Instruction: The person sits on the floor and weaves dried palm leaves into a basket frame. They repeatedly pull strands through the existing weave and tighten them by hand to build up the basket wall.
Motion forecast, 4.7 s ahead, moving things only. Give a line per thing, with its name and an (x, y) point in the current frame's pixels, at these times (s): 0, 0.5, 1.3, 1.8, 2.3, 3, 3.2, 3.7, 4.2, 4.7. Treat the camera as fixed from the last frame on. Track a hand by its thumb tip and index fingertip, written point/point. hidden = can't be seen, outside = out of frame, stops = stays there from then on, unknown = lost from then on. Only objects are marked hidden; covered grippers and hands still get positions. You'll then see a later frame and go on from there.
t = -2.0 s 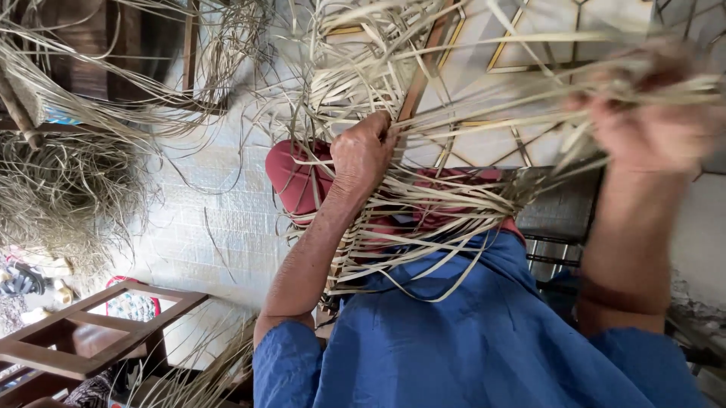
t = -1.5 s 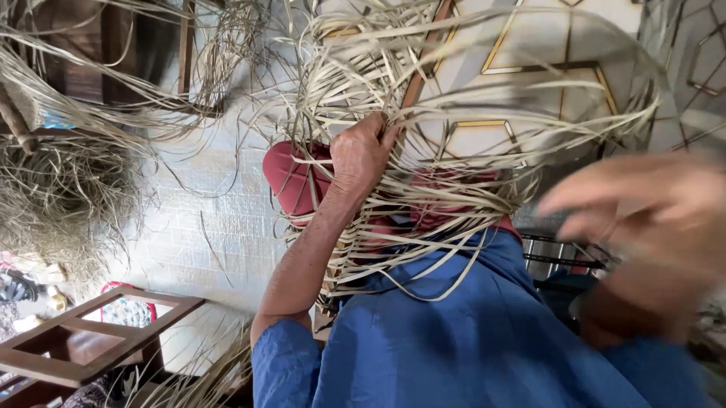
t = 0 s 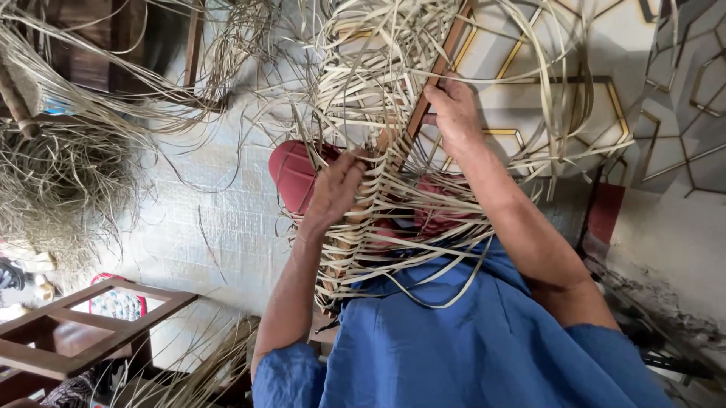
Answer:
woven dried palm leaf strips: (374, 170) (390, 165) (383, 170) (383, 166) (378, 165) (381, 169) stops
long brown wooden slat: (422, 108) (423, 105) (424, 104) (425, 110) (419, 110) (420, 117) (419, 119) (421, 116) (417, 116) (432, 77)
left hand: (361, 166)/(369, 166) (388, 196)/(371, 159) (392, 196)/(385, 184) (358, 140)/(345, 138) (344, 75)/(315, 71) (369, 155)/(362, 160) (365, 153)/(373, 159) (376, 151)/(373, 160) (376, 146)/(370, 148) (392, 142)/(371, 154)
right hand: (426, 89)/(421, 79) (423, 90)/(468, 44) (419, 97)/(456, 51) (421, 109)/(456, 55) (414, 101)/(445, 83) (414, 101)/(442, 85) (416, 101)/(446, 80) (416, 104)/(448, 72) (412, 100)/(422, 92) (403, 130)/(400, 113)

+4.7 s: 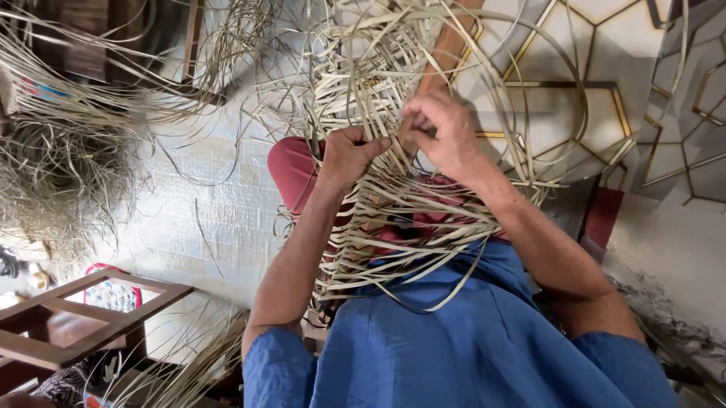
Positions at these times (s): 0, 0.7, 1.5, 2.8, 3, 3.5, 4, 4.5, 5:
left hand: (392, 143)/(371, 154) (396, 141)/(384, 119) (401, 143)/(389, 149) (386, 129)/(377, 136) (372, 116)/(360, 133) (400, 140)/(382, 146) (9, 218)/outside (384, 141)/(369, 144) (371, 156)/(373, 156)
right hand: (404, 131)/(401, 114) (396, 130)/(389, 126) (396, 135)/(396, 130) (399, 142)/(396, 131) (397, 143)/(394, 132) (400, 138)/(397, 132) (399, 137)/(398, 137) (409, 140)/(397, 120) (409, 139)/(396, 120)

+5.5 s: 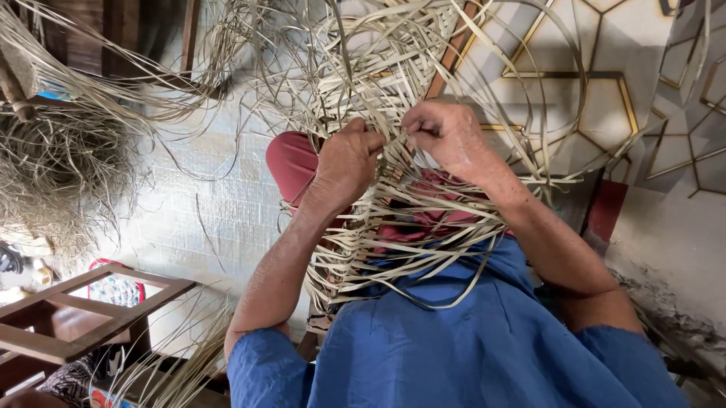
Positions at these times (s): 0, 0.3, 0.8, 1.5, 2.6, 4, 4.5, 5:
left hand: (375, 149)/(382, 155) (382, 154)/(382, 159) (391, 146)/(387, 157) (395, 147)/(392, 157) (397, 146)/(392, 155) (398, 147)/(389, 159) (404, 144)/(393, 155) (407, 141)/(392, 155)
right hand: (408, 134)/(402, 123) (382, 130)/(382, 128) (402, 176)/(407, 172) (409, 166)/(416, 169) (405, 137)/(404, 132) (421, 116)/(411, 113) (403, 128)/(412, 127) (420, 167)/(438, 171)

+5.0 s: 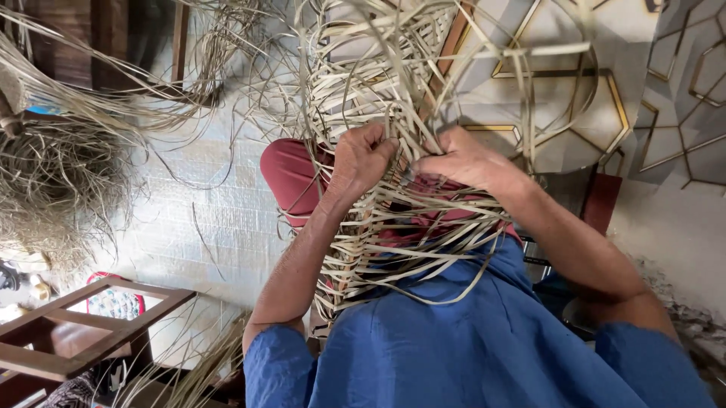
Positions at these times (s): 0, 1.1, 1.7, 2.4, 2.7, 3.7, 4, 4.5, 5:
left hand: (399, 143)/(385, 157) (396, 144)/(387, 147) (400, 138)/(396, 146) (398, 132)/(387, 143) (402, 133)/(387, 146) (414, 134)/(396, 136) (411, 136)/(396, 135) (345, 22)/(344, 40) (295, 82)/(271, 83)
right hand: (413, 169)/(431, 172) (416, 108)/(417, 113) (396, 125)/(401, 122) (420, 144)/(421, 134) (420, 154)/(417, 141) unknown

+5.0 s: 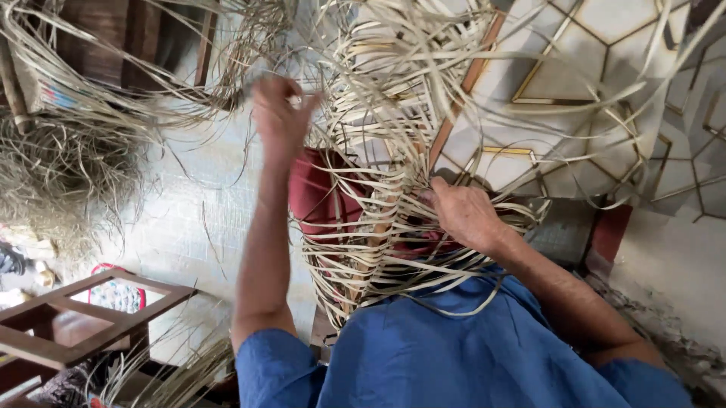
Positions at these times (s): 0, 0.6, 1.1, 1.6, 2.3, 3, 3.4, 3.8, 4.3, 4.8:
left hand: (321, 91)/(298, 92) (281, 167)/(272, 160) (306, 195)/(299, 195) (181, 213)/(153, 217) (417, 157)/(399, 166) (426, 149)/(411, 146) (431, 150)/(419, 142) (420, 147)/(407, 144) (442, 154)/(423, 141) (56, 248)/(95, 237)
right hand: (429, 193)/(434, 190) (429, 191)/(432, 181) (430, 190)/(433, 184) (432, 191)/(432, 183) (422, 188)/(431, 193) (430, 150)/(424, 135) (427, 146)/(421, 131) (426, 150)/(425, 142) (426, 154)/(426, 146) (424, 156)/(424, 152)

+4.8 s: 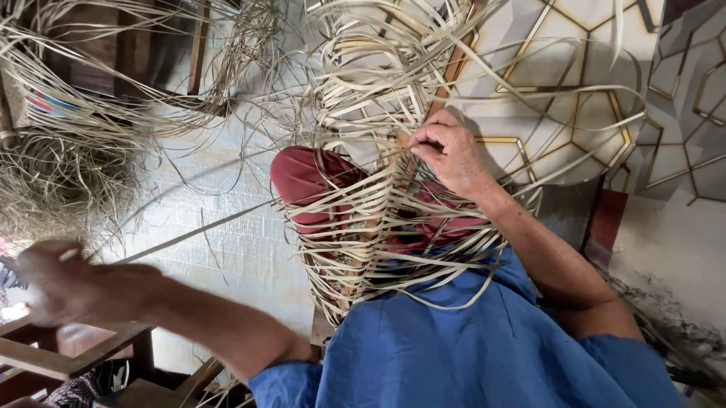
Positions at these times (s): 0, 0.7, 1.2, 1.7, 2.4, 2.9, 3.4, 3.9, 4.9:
left hand: (49, 252)/(87, 240) (403, 149)/(387, 154) (385, 160)/(393, 171) (386, 157)/(386, 164) (401, 155)/(392, 165) (401, 153)/(397, 161) (399, 157)/(391, 162) (401, 154)/(392, 163) (405, 149)/(394, 161)
right hand: (411, 151)/(411, 146) (388, 127)/(395, 141) (382, 117)/(381, 107) (413, 115)/(412, 123) (408, 182)/(418, 186) (411, 170)/(416, 172) (416, 115)/(412, 114) (400, 124)/(404, 121) (424, 169)/(424, 165)

